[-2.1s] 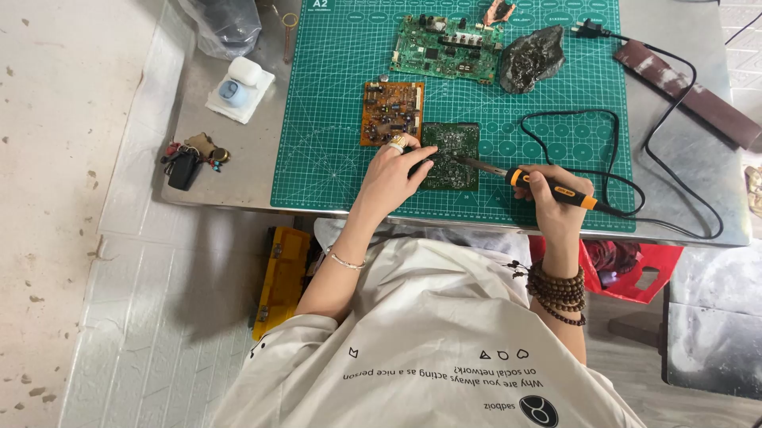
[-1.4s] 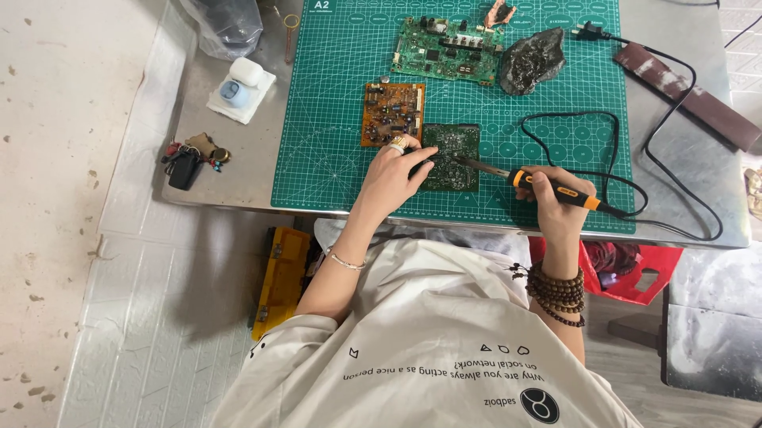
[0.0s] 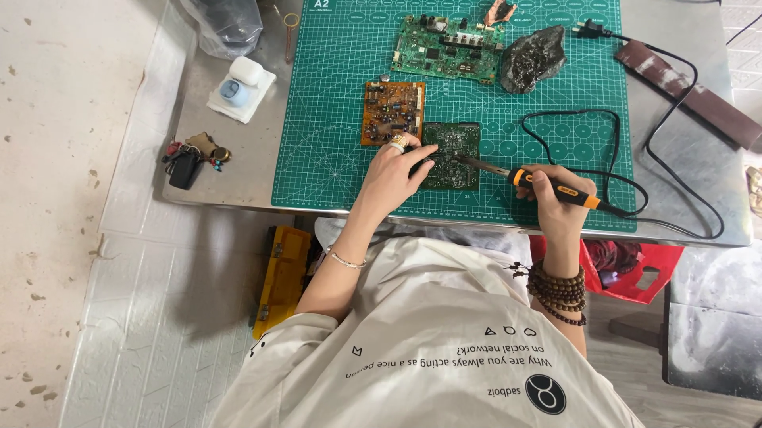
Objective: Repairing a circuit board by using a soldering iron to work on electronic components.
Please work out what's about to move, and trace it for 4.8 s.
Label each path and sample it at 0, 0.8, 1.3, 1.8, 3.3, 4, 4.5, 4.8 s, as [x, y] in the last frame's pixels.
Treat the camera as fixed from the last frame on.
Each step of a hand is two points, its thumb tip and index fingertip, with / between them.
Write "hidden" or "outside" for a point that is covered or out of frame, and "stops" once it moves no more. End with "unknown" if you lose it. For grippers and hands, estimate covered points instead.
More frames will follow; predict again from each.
black and orange soldering iron: [529, 180] [533, 180] [531, 179] [530, 179] [529, 185] [533, 180] [533, 153] [534, 150]
left hand: [430, 164]/[433, 153] [431, 164]/[434, 153] [430, 164]/[433, 152] [447, 178]/[434, 150] [428, 159]/[431, 156] [436, 165]/[435, 158] [426, 160]/[434, 156] [427, 160]/[434, 158]
right hand: [534, 171]/[520, 170] [538, 169]/[525, 168] [536, 171]/[524, 168] [534, 169]/[524, 167] [534, 176]/[522, 174] [537, 169]/[527, 167] [552, 148]/[540, 160] [554, 139]/[541, 159]

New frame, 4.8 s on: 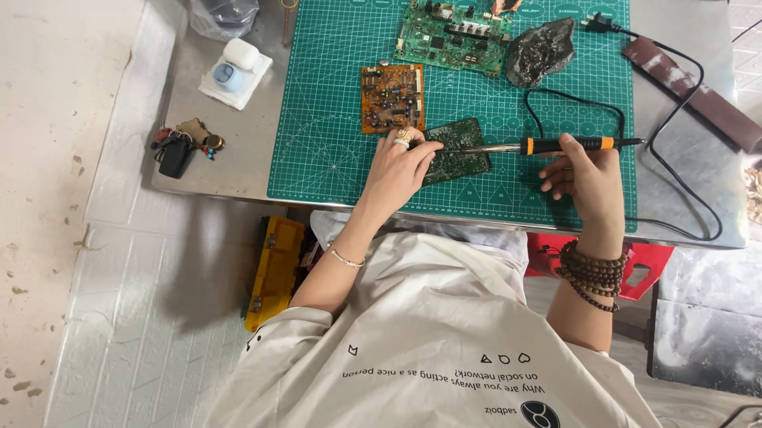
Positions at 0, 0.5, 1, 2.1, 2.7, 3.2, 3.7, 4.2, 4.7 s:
small dark green circuit board: [452, 151] [453, 153] [455, 151] [460, 122] [456, 120] [455, 129] [452, 133] [449, 140] [452, 143]
left hand: [430, 154]/[437, 152] [431, 156]/[436, 152] [430, 153]/[441, 142] [443, 133]/[445, 123] [440, 129]/[443, 123] [439, 138]/[443, 132] [435, 146]/[439, 132] [428, 143]/[433, 136] [421, 145]/[432, 142]
right hand: [561, 136]/[547, 156] [558, 129]/[550, 159] [587, 77]/[589, 106] outside [590, 4]/[607, 14] unknown

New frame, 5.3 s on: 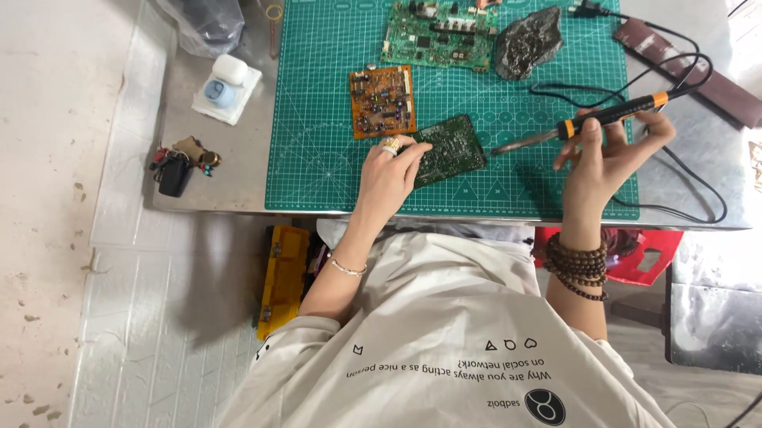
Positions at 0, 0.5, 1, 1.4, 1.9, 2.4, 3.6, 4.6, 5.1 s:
black and orange soldering iron: [577, 126] [547, 156] [535, 171] [528, 177] [524, 178] stops
left hand: [418, 155]/[429, 152] [416, 161]/[431, 160] [421, 161]/[431, 164] [423, 162]/[431, 163] [434, 173]/[430, 163] stops
right hand: [595, 118]/[636, 109] [582, 141]/[548, 140] [532, 164]/[529, 158] [530, 170]/[522, 165] [526, 169]/[518, 168] [525, 169]/[516, 169] [527, 170]/[517, 170] [531, 169]/[520, 167] [524, 171]/[516, 171]

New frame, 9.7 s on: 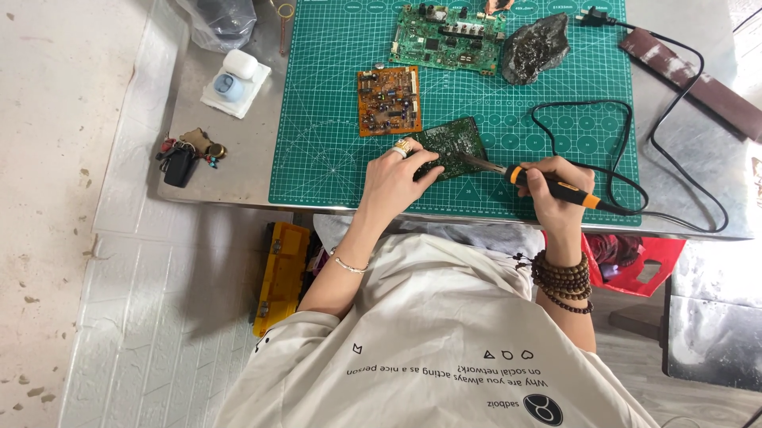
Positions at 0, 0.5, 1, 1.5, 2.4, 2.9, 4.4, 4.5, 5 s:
small dark green circuit board: [450, 150] [449, 150] [450, 150] [449, 150] [450, 150] [453, 160] stops
right hand: [531, 167]/[522, 169] [531, 167]/[523, 169] [531, 167]/[522, 169] [535, 166]/[525, 170] [533, 166]/[524, 167] [542, 169]/[530, 173] [528, 165]/[522, 175] [527, 164]/[521, 175] [541, 161]/[535, 177]

